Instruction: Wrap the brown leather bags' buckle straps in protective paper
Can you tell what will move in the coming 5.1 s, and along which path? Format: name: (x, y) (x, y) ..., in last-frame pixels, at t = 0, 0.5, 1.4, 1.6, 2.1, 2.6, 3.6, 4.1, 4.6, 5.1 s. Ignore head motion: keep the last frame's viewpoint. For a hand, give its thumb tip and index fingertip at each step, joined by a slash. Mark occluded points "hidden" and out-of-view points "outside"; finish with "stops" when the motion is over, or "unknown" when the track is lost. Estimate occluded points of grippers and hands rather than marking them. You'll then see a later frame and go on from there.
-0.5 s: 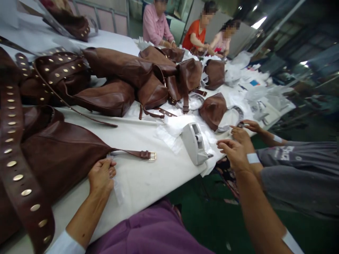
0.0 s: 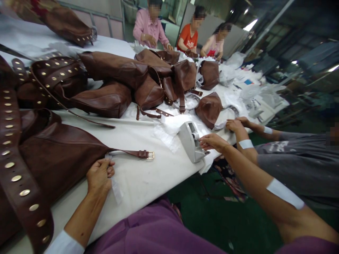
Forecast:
brown leather bag with studded strap: (42, 166) (43, 165) (50, 162) (31, 172) (27, 181) (31, 179) (32, 178) (53, 168) (38, 180) (24, 184)
small white paper strip: (114, 182) (114, 183) (114, 183) (113, 184) (105, 165) (103, 170) (107, 168) (107, 182) (107, 189) (109, 190)
piece of clear tape: hidden hidden (206, 153) (206, 153) (106, 166) (103, 165) hidden hidden hidden hidden
left hand: (112, 159)/(108, 162) (111, 159)/(107, 162) (111, 158)/(107, 162) (110, 157)/(106, 161) (105, 162)/(105, 166) unknown
right hand: (198, 141)/(199, 141) (202, 140)/(206, 140) (206, 154)/(212, 157) (204, 162)/(210, 165) (112, 169)/(114, 171) (104, 164)/(107, 167) (111, 163)/(111, 161) unknown

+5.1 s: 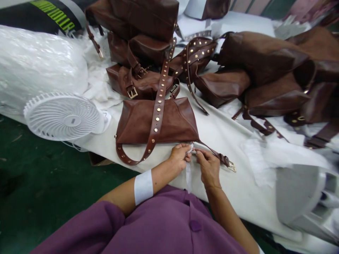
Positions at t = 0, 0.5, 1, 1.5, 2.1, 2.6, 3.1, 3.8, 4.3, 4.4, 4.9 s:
brown leather bag with studded strap: (158, 122) (156, 123) (159, 121) (162, 122) (162, 122) (163, 122) (163, 122) (171, 125) (169, 126) (169, 125) (163, 126)
small white paper strip: (190, 164) (187, 167) (199, 161) (209, 161) (213, 165) (213, 165) (205, 154) (204, 151) (207, 154) (208, 154) (201, 157)
left hand: (194, 147)/(189, 147) (192, 147)/(189, 149) (182, 153)/(187, 149) (193, 151)/(198, 148) (195, 147)/(193, 147) (197, 151)/(194, 152) (197, 149)/(190, 149) (208, 143)/(206, 151) (221, 154)/(215, 157) (218, 145)/(217, 149) (189, 151)/(191, 148)
right hand: (199, 152)/(197, 149) (189, 149)/(190, 151) (194, 147)/(196, 147) (200, 148)/(201, 148) (202, 147)/(202, 149) (202, 147)/(203, 150) (201, 150)/(204, 153) (203, 151)/(200, 152) (207, 154)/(202, 152) (205, 154)/(203, 151) (199, 151)/(198, 153)

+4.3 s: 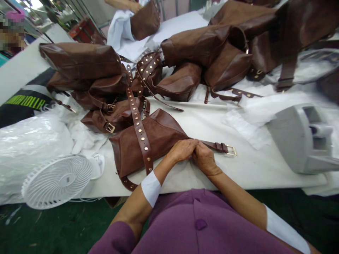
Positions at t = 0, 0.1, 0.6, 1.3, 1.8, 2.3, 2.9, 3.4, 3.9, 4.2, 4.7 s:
small white paper strip: (191, 147) (192, 148) (189, 152) (197, 163) (200, 165) (201, 164) (202, 164) (190, 155) (190, 152) (190, 153) (189, 155)
left hand: (199, 142)/(198, 148) (190, 137)/(195, 140) (176, 153)/(179, 149) (181, 149)/(181, 152) (183, 154)/(180, 152) (174, 142)/(184, 150) (182, 149)/(181, 152) (184, 148)/(183, 153) (188, 150)/(192, 147) (190, 155)/(191, 152) (179, 157)/(180, 151)
right hand: (193, 148)/(190, 148) (192, 148)/(190, 146) (185, 149)/(186, 151) (185, 150)/(188, 150) (186, 150)/(187, 150) (187, 150)/(186, 149) (187, 149)/(189, 152) (189, 149)/(191, 152) (191, 151)/(191, 153) (192, 154)/(190, 155) (190, 153)/(189, 152)

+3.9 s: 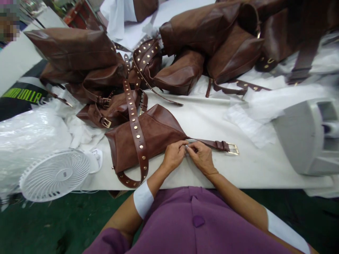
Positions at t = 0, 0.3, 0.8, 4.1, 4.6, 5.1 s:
brown leather bag with studded strap: (143, 138) (143, 139) (144, 139) hidden (139, 192) (144, 168)
left hand: (186, 147)/(190, 145) (188, 153)/(189, 149) (176, 155)/(177, 148) unknown

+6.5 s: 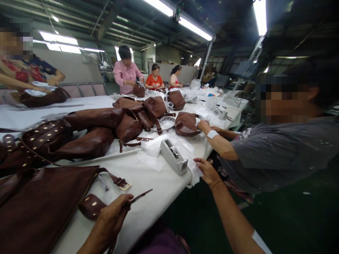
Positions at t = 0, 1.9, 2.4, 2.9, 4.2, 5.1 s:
brown leather bag with studded strap: (45, 205) hidden hidden (119, 201) (7, 238) (35, 215)
long white paper sleeve: (195, 171) outside (252, 250) (172, 220) (177, 198) (204, 218)
right hand: (196, 165)/(194, 160) (164, 230)/(164, 220) unknown

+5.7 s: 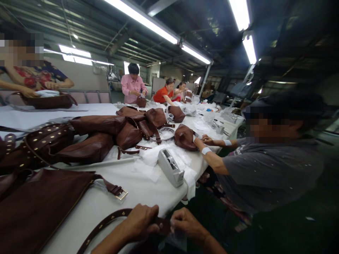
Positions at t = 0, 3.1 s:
brown leather bag with studded strap: (42, 205) (20, 234)
long white paper sleeve: (177, 238) outside
left hand: (153, 228)/(155, 218) outside
right hand: (171, 223)/(173, 231) outside

